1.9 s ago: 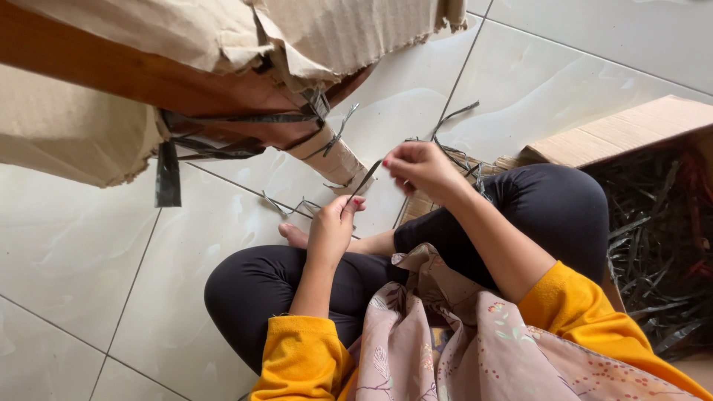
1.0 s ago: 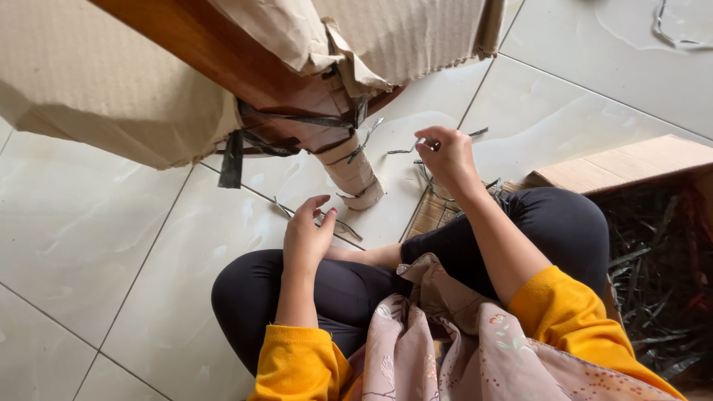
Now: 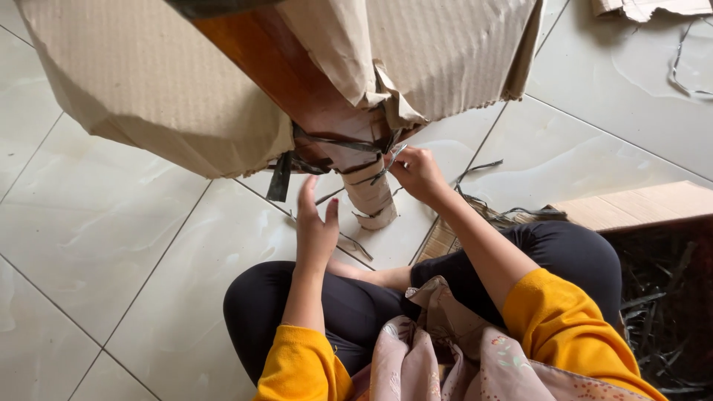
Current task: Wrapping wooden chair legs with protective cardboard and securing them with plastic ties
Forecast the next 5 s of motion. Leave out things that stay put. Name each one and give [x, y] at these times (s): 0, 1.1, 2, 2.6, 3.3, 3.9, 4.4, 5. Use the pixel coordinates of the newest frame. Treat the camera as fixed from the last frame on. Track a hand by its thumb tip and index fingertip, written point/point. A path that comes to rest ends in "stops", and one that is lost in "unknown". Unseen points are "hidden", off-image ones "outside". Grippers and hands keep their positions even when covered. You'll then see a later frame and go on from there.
black plastic tie: [375, 177] [387, 210] [385, 214] [374, 209] [381, 209] [403, 194] stops
left hand: [335, 199]/[316, 173] [385, 211]/[389, 211] [386, 207]/[390, 210] [364, 198]/[365, 196] [376, 218]/[382, 221] [384, 211]/[395, 220] [403, 206]/[404, 194] [395, 200]/[401, 198]
right hand: [387, 162]/[389, 168] [399, 206]/[401, 209] [389, 205]/[387, 210] [381, 205]/[379, 210] [387, 215]/[388, 222] [415, 166]/[413, 172] [405, 160]/[402, 165] [425, 198]/[423, 202]

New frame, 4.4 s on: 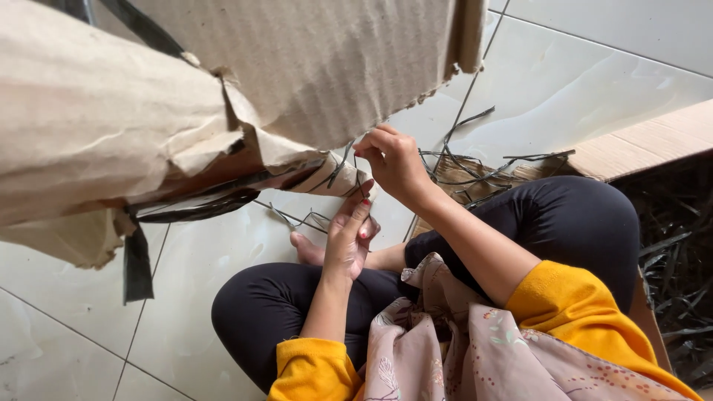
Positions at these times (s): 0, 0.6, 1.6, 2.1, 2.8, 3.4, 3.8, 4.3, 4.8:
black plastic tie: [359, 182] [369, 189] [369, 186] [345, 195] [317, 203] [320, 201] [326, 197] [335, 200] [334, 199]
left hand: [366, 199]/[368, 182] [357, 192]/[364, 187] [353, 194]/[361, 188] [354, 197]/[357, 194] [354, 194]/[357, 193] [355, 196]/[357, 194] [349, 200]/[351, 195] [354, 196]/[355, 192] [353, 196]/[355, 192]
right hand: [360, 144]/[357, 151] [388, 188]/[385, 194] [381, 189]/[370, 182] [366, 203]/[366, 204] [361, 196]/[361, 193] [353, 192]/[356, 187] [354, 190]/[356, 184] [360, 192]/[361, 181] [357, 195]/[361, 185]

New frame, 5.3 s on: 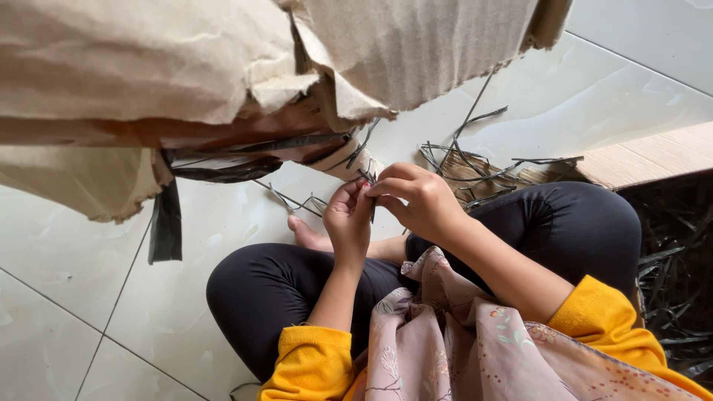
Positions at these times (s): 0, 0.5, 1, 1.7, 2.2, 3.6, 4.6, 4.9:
black plastic tie: [369, 177] [365, 177] [370, 177] [358, 210] stops
black plastic tie: [467, 123] [467, 123] [467, 123] [467, 123] [467, 123] [448, 163] [400, 143] [395, 162]
left hand: [368, 187]/[372, 183] [362, 183]/[366, 183] [361, 187]/[366, 190] [390, 242]/[390, 234] [396, 261]/[400, 256] [422, 250]/[434, 248] [325, 239]/[321, 217] [321, 227]/[313, 195]
right hand: [375, 195]/[371, 196] [381, 172]/[380, 170] [388, 166]/[386, 164] [397, 239]/[400, 232] [430, 230]/[437, 227] [437, 194]/[432, 193] [394, 164]/[384, 165] [391, 169]/[387, 165]

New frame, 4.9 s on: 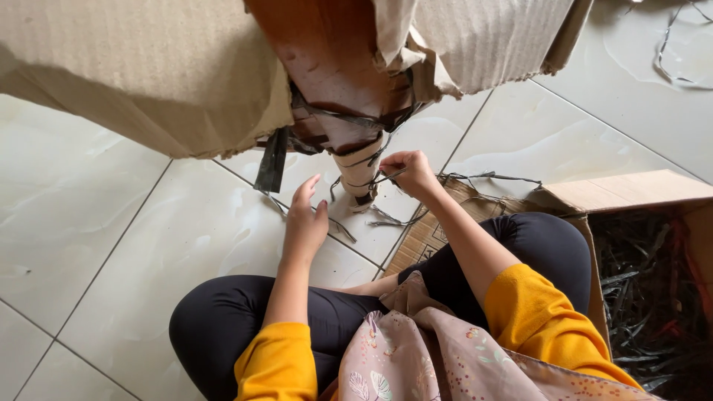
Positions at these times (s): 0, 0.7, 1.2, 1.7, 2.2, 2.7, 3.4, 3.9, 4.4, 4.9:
black plastic tie: [377, 174] [348, 200] [356, 196] [343, 196] [343, 187] [351, 211] [373, 208] [358, 218] [354, 204] [362, 207]
left hand: [323, 204]/[317, 174] [338, 216]/[341, 212] [336, 225]/[343, 223] [330, 225]/[340, 226] [324, 207]/[333, 205] [345, 233]/[353, 238] [373, 209]/[379, 205] [368, 206]/[374, 204] [358, 207]/[358, 205] [360, 208]/[365, 198]
right hand: [384, 168]/[380, 164] [389, 188]/[383, 182] [383, 228]/[385, 223] [366, 220]/[361, 208] [368, 215]/[358, 191] [366, 228]/[363, 224] [391, 235]/[384, 235] [390, 209]/[385, 207] [372, 217]/[366, 192] [371, 221]/[360, 204]

